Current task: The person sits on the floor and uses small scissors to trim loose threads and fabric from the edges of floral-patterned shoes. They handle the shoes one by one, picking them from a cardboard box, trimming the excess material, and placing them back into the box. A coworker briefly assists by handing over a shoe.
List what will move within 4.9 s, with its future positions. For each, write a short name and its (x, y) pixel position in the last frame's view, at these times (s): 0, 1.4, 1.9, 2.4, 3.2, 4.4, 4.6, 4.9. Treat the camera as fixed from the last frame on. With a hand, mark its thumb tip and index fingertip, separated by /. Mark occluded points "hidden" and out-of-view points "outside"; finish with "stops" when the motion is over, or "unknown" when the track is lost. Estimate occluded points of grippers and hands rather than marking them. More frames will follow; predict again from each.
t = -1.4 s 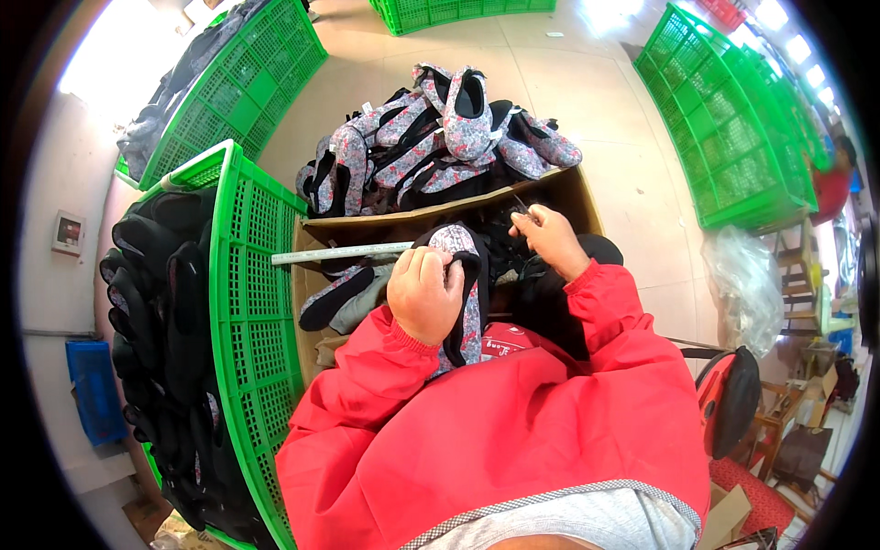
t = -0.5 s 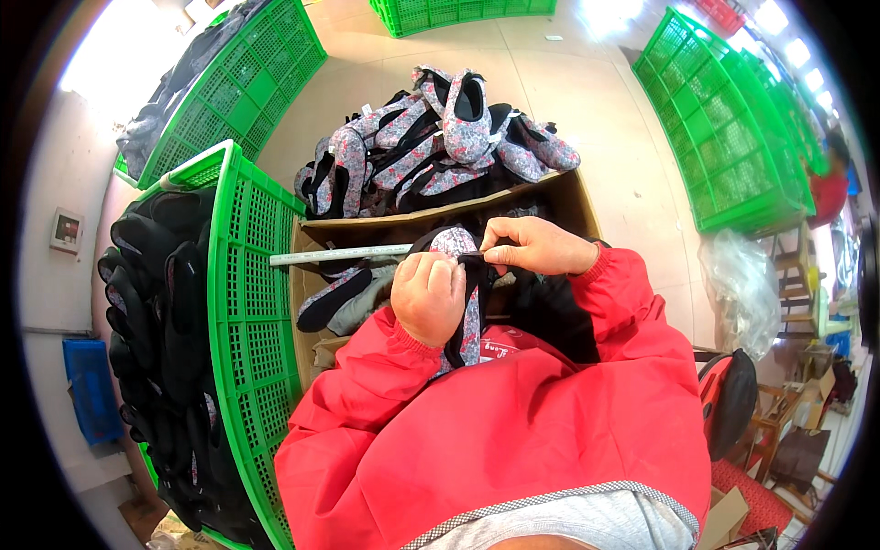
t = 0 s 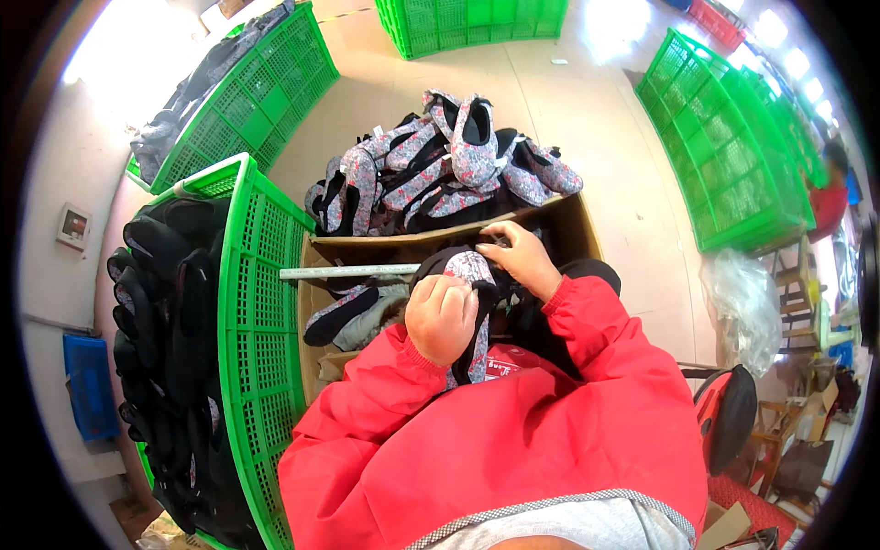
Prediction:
small dark thread scissors: (498, 241) hidden (494, 287) (508, 302) (589, 268) (515, 306) (498, 300) (476, 273)
floral and black fabric shoe: (472, 309) (462, 341) (471, 353) (427, 313) (511, 254) (490, 328) (475, 321) (466, 308)
left hand: (470, 292)/(464, 292) (441, 305)/(449, 290) (449, 313)/(482, 307) (349, 299)/(377, 273) (503, 265)/(498, 254) (464, 300)/(472, 308) (454, 291)/(453, 302) (444, 280)/(432, 287)
right hand: (482, 251)/(484, 238) (483, 301)/(475, 287) (481, 319)/(469, 301) (502, 316)/(482, 311) (551, 275)/(556, 249) (498, 329)/(495, 316) (481, 319)/(485, 311) (463, 297)/(469, 289)

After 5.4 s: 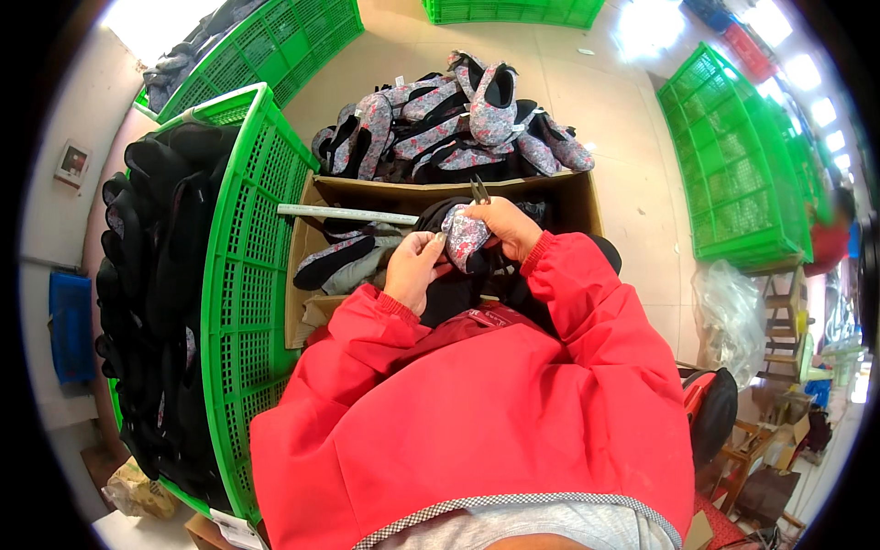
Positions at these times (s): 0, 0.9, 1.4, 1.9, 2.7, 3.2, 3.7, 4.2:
small dark thread scissors: (480, 191) (472, 195) (467, 198) (489, 229) (497, 226) (472, 235) (506, 246) (488, 245)
floral and black fabric shoe: (465, 241) (452, 231) (448, 238) (459, 251) (424, 244) (443, 249) (471, 255) (456, 243)
left hand: (439, 237)/(442, 240) (427, 230)/(435, 230) (425, 232)/(428, 236) (433, 249)/(426, 247) (402, 246)/(403, 232) (433, 263)/(441, 237) (458, 255)/(459, 235) (430, 215)/(428, 214)
right hand: (462, 211)/(459, 216) (460, 180)/(452, 206) (449, 208)/(447, 223) (464, 248)/(467, 238) (470, 252)/(466, 248) (458, 251)/(471, 232) (481, 260)/(486, 247) (465, 262)/(473, 253)

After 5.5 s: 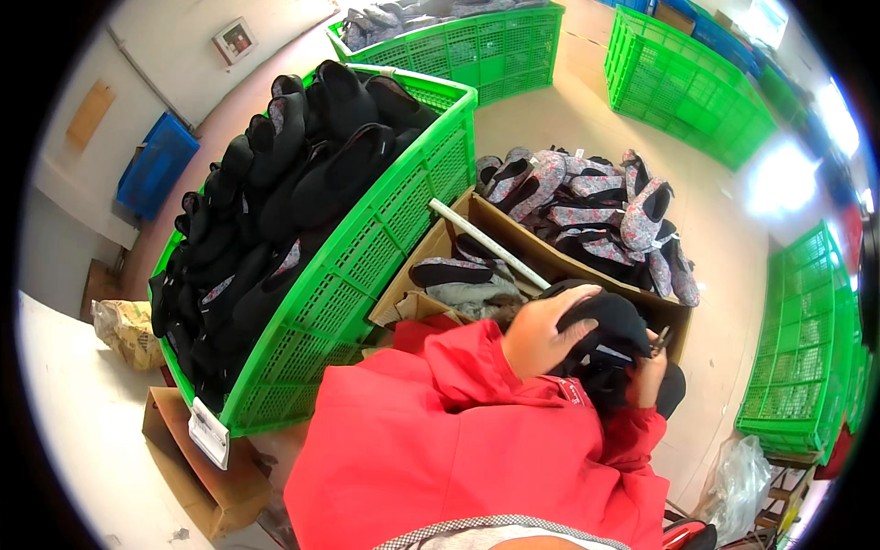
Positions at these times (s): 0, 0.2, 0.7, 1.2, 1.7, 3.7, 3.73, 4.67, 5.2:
small dark thread scissors: (660, 341) (664, 348) (654, 356) (653, 361) (644, 358) (639, 360) (641, 361) (649, 362) (644, 309)
floral and black fabric shoe: (605, 327) (585, 310) (296, 142) (296, 142) (296, 142) (296, 142) (296, 142) (296, 142) hidden
floral and black fabric shoe: (454, 272) (454, 272) (454, 272) (462, 272) (580, 163) (567, 218) stops
floral and black fabric shoe: (477, 252) (477, 252) (477, 252) hidden hidden (612, 197) (612, 197) (609, 213) (609, 213)
beige-grey faux fur cloth: (474, 297) (474, 297) (474, 297) (474, 297) (474, 297) hidden hidden (475, 282) (531, 135)
left hand: (587, 332)/(591, 302) (531, 301)/(532, 286) (292, 180)/(309, 178) (436, 286)/(439, 269) (553, 206)/(564, 191) (592, 242)/(612, 232) (589, 247)/(610, 236) (504, 302)/(502, 298) outside
right hand: (636, 340)/(643, 327) (648, 347)/(658, 322) (642, 353)/(641, 343) (637, 360)/(638, 351) (628, 356)/(627, 346) (625, 358)/(623, 350) (625, 359)/(623, 350) (632, 360)/(631, 349) (621, 312)/(618, 298)

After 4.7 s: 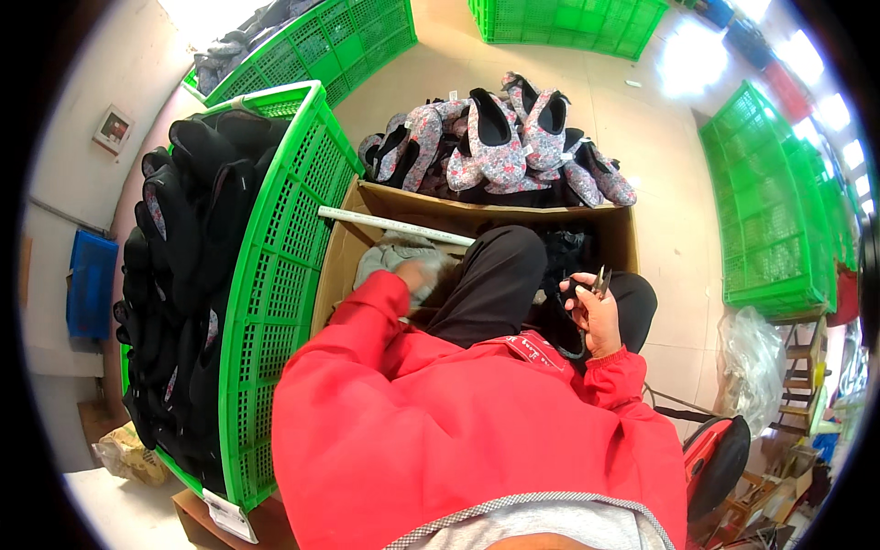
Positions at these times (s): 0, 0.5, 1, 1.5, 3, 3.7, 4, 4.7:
small dark thread scissors: (601, 283) (564, 235) (530, 120) (728, 76) hidden hidden (854, 223) (824, 219)
beige-grey faux fur cloth: (403, 264) (328, 113) (372, 57) (403, 21) (751, 294) (711, 85) (685, 95) (640, 102)
left hand: (435, 274)/(433, 270) outside unknown
right hand: (581, 288)/(576, 276) (538, 249)/(529, 235) (488, 150)/(498, 114) (690, 48)/(697, 49) (846, 236)/(851, 222) unknown

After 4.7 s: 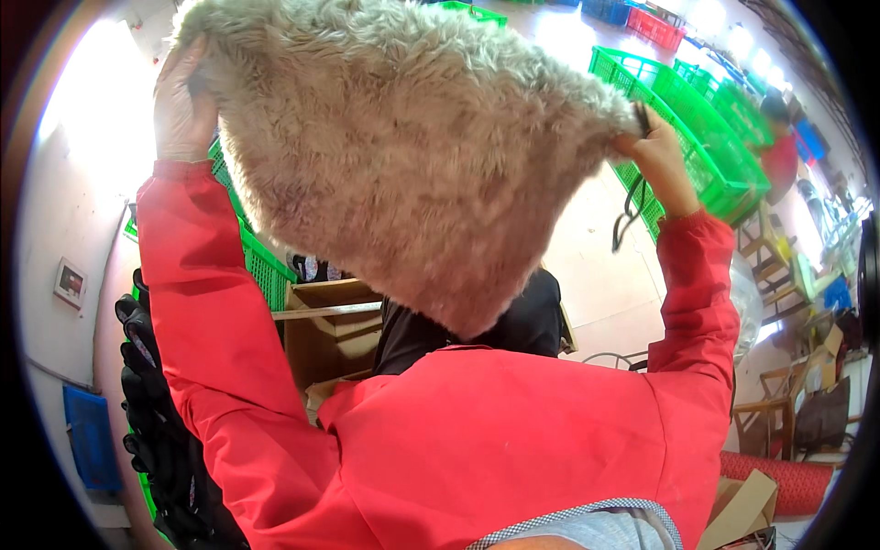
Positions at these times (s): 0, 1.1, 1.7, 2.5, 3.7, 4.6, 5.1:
small dark thread scissors: (642, 120) hidden (588, 259) hidden (554, 231) (488, 337) (554, 356)
beige-grey faux fur cloth: (413, 151) (430, 366) (441, 316) (448, 350) (435, 318) (421, 310) (511, 282)
left hand: (196, 44)/(203, 28) (275, 396)/(276, 390) (323, 303)/(335, 294) (422, 376)/(424, 368) (337, 355)/(343, 342) (324, 334)/(339, 324) (520, 318)/(504, 278)
right hand: (616, 138)/(615, 118) (641, 356)/(622, 349) (587, 279)/(583, 270) (627, 318)/(610, 306) (544, 240)/(541, 230) (481, 360)/(459, 319) (527, 377)/(534, 341)

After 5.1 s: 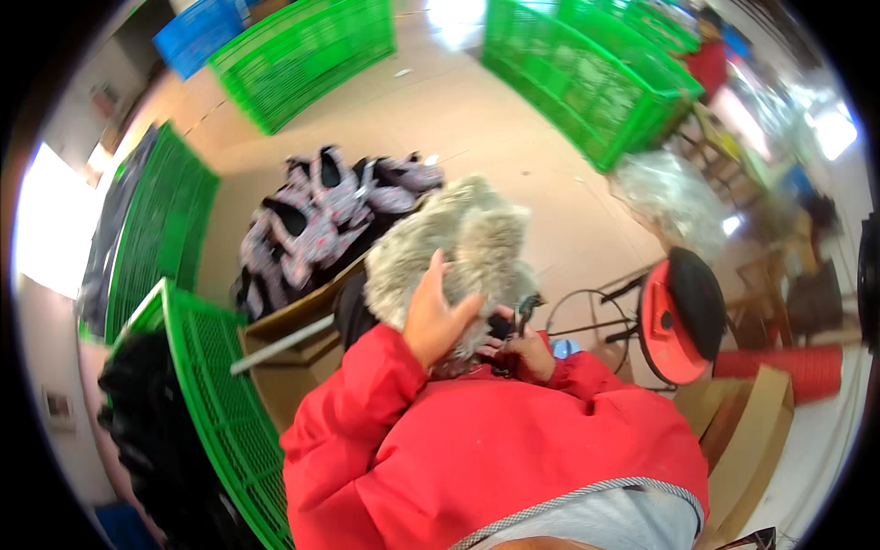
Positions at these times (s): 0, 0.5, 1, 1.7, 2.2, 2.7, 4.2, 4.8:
small dark thread scissors: (523, 319) (519, 298) hidden hidden hidden hidden hidden (355, 446)
beige-grey faux fur cloth: (451, 258) (456, 271) (446, 277) (446, 271) (454, 276) (450, 280) (296, 415) (382, 534)
left hand: (472, 296)/(441, 258) (444, 337)/(458, 305) (473, 362)/(492, 334) (438, 319)/(438, 283) (407, 295)/(388, 264) (388, 303)/(416, 294) (328, 465)/(321, 435) outside
right hand: (502, 350)/(495, 310) (507, 296)/(503, 279) (524, 287)/(514, 277) (493, 285)/(501, 247) (492, 287)/(493, 267) (494, 292)/(485, 276) (345, 422)/(324, 390) (364, 456)/(355, 459)

